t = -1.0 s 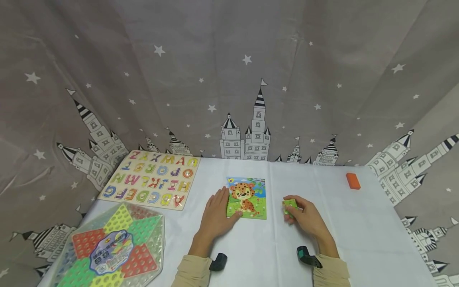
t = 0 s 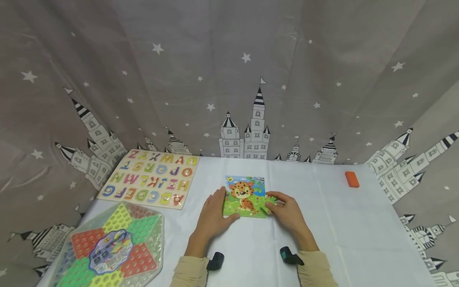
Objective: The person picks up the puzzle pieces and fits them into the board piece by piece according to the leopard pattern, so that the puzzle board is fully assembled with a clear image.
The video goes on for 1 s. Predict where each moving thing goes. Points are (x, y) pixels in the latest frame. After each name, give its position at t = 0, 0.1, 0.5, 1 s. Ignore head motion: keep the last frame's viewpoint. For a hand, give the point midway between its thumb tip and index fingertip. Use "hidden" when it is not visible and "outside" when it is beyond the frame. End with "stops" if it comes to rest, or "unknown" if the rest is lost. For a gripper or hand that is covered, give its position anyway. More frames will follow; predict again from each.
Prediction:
green jigsaw puzzle piece: (267, 206) (257, 205) (231, 204) (231, 205)
right hand: (256, 199) (248, 198) (221, 199) (219, 199)

